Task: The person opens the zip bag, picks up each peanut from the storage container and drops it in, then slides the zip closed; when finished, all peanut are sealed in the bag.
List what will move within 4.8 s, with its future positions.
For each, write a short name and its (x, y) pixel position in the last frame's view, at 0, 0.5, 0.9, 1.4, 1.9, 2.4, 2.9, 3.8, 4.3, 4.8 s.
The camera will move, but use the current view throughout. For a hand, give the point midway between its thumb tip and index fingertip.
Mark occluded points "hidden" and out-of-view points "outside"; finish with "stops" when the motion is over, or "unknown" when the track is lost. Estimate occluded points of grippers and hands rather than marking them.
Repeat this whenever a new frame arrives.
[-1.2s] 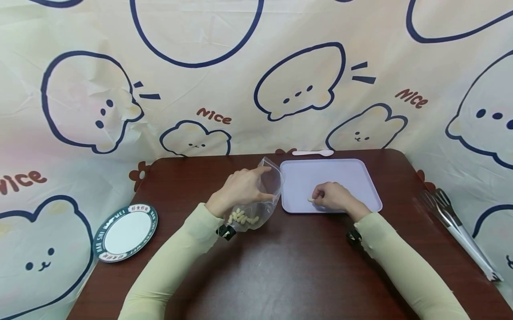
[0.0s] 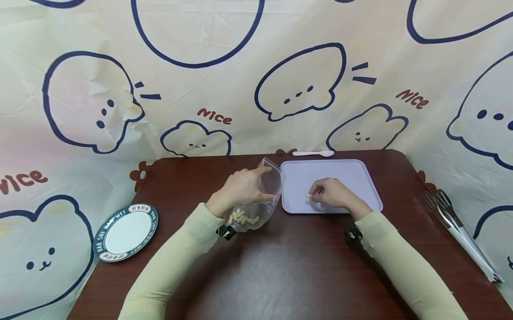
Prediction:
clear plastic zip bag with peanuts: (257, 203) (257, 202) (257, 203) (256, 203) (256, 199) (256, 198) (254, 197) (257, 191) (259, 186) (258, 185)
peanut in shell: (309, 196) (299, 179) (286, 176) hidden hidden hidden hidden hidden hidden hidden
left hand: (268, 183) (269, 184) (269, 184) (269, 183) (267, 179) (260, 172) (256, 168) (248, 163) (242, 156) (242, 151)
right hand: (306, 197) (296, 182) (284, 179) (277, 181) (275, 183) (277, 189) (274, 200) (281, 177) (287, 162) (287, 163)

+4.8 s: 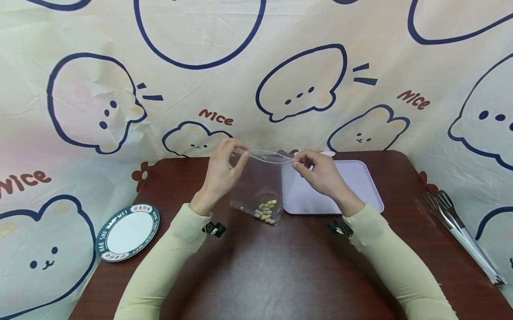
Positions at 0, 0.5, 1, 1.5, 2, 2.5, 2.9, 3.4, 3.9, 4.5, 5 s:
left hand: (243, 151) (239, 145) (252, 149) (270, 155) (272, 162) stops
right hand: (288, 163) (292, 155) (286, 160) (284, 163) (282, 163) (282, 164) (281, 164) (279, 164) stops

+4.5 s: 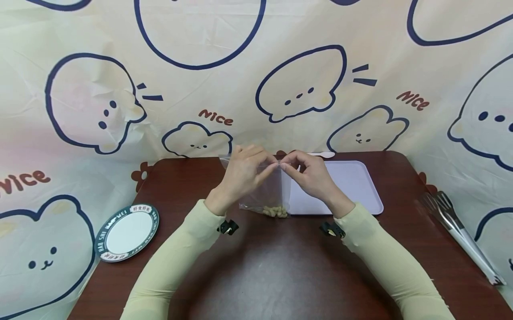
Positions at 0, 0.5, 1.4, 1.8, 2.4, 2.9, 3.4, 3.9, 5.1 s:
left hand: (272, 165) (271, 165) (263, 163) (254, 162) (238, 160) (233, 161) stops
right hand: (276, 165) (276, 166) (283, 166) (288, 166) (293, 163) (296, 162) (296, 161) (294, 157) (284, 164)

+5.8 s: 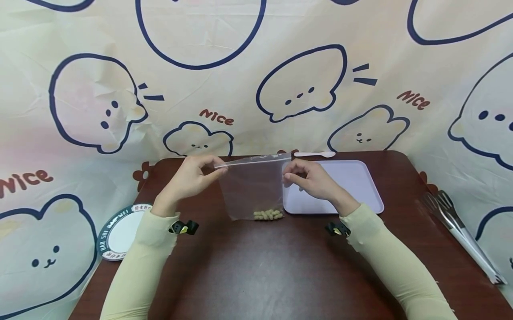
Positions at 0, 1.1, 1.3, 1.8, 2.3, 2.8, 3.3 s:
clear plastic zip bag with peanuts: (254, 188) (254, 195) (254, 195) (255, 198) (256, 200) stops
left hand: (222, 172) (219, 162) (225, 172) (227, 180) (230, 184) (237, 194) (245, 212)
right hand: (279, 177) (272, 179) (270, 180) (275, 182) (273, 195) stops

